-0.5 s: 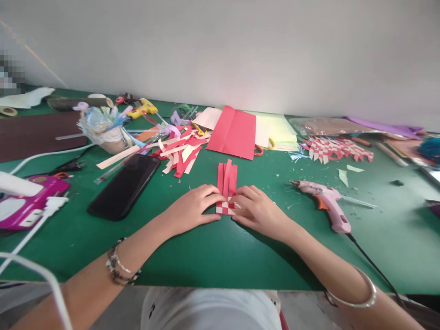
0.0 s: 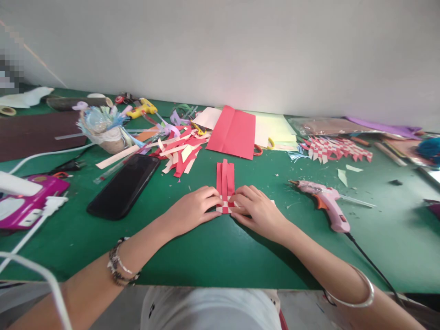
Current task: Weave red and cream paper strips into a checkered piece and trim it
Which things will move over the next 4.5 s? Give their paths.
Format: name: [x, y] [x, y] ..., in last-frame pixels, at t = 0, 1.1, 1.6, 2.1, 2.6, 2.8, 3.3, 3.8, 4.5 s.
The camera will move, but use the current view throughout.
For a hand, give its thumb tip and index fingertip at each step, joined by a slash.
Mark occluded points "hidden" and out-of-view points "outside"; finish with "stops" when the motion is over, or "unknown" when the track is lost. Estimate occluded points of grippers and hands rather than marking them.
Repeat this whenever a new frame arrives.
left hand: [223, 211]/[224, 208] [208, 215]/[221, 209] [208, 215]/[221, 210] [208, 216]/[221, 209] [210, 215]/[220, 210] [216, 215]/[221, 206] [223, 207]/[225, 198] [227, 203]/[225, 199] [226, 206]/[225, 204]
right hand: [233, 212]/[231, 206] [219, 212]/[221, 204] [219, 210]/[220, 202] [220, 207]/[221, 203] [223, 205]/[224, 207] [226, 210]/[223, 203] [232, 207]/[228, 200] [235, 198]/[236, 204] [232, 204]/[235, 208]

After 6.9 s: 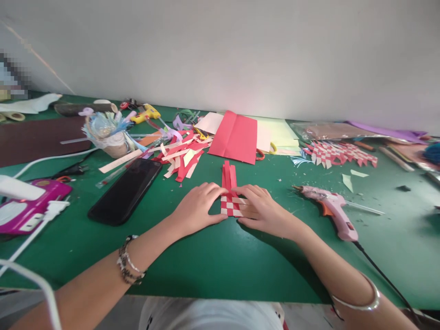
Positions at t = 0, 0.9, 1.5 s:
left hand: [227, 215]/[228, 194] [228, 213]/[231, 203] [227, 212]/[231, 205]

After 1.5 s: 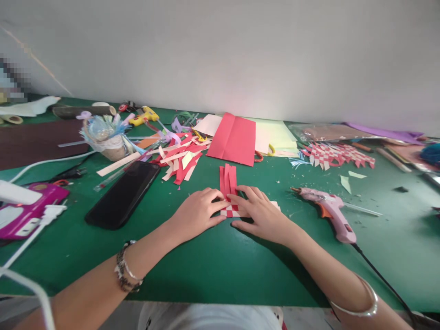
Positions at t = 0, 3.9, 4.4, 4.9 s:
pink hot glue gun: [330, 205] [330, 205] [327, 193] [325, 180]
left hand: [225, 215]/[229, 207] [110, 220]/[97, 183] [132, 214]/[119, 176] [241, 223]/[244, 218]

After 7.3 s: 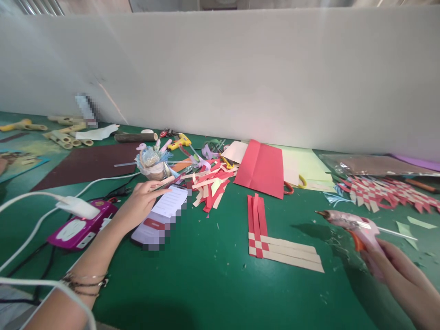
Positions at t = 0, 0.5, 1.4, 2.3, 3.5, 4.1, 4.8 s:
pink hot glue gun: [361, 230] [359, 230] [361, 231] [387, 234] [412, 235] [392, 234] [320, 251]
left hand: [154, 194]/[171, 192] [154, 197]/[175, 193] [172, 210]/[171, 180] [276, 270]/[278, 255] [274, 247]/[272, 253] [265, 240]/[263, 246] [255, 229]/[253, 252]
right hand: [364, 242]/[357, 243] [362, 244]/[356, 244] [362, 246]/[359, 246] [382, 249]/[373, 249] [403, 250]/[394, 256] [373, 250]/[377, 250] [316, 270]/[325, 255]

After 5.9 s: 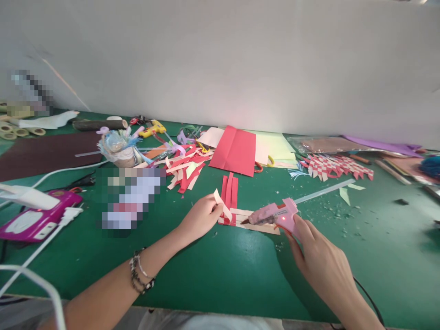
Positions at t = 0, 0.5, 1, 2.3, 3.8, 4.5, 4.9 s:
pink hot glue gun: [283, 214] [297, 218] [317, 223] [334, 217] stops
left hand: [223, 204]/[225, 221] [223, 204]/[229, 219] [224, 203]/[228, 218] [233, 221]/[226, 221] [221, 237]/[231, 228] stops
right hand: [292, 233]/[291, 222] [307, 240]/[306, 228] [325, 243]/[325, 233] unknown

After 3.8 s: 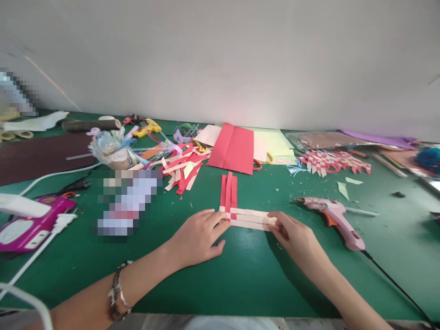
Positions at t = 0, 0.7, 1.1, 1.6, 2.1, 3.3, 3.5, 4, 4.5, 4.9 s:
right hand: [274, 224]/[268, 222] [244, 242]/[242, 224] [232, 252]/[235, 222] [231, 253]/[234, 225] [236, 250]/[240, 226] [246, 258]/[251, 226] [251, 257]/[258, 228] [299, 249]/[294, 248] [261, 213]/[245, 197] [260, 208]/[243, 198]

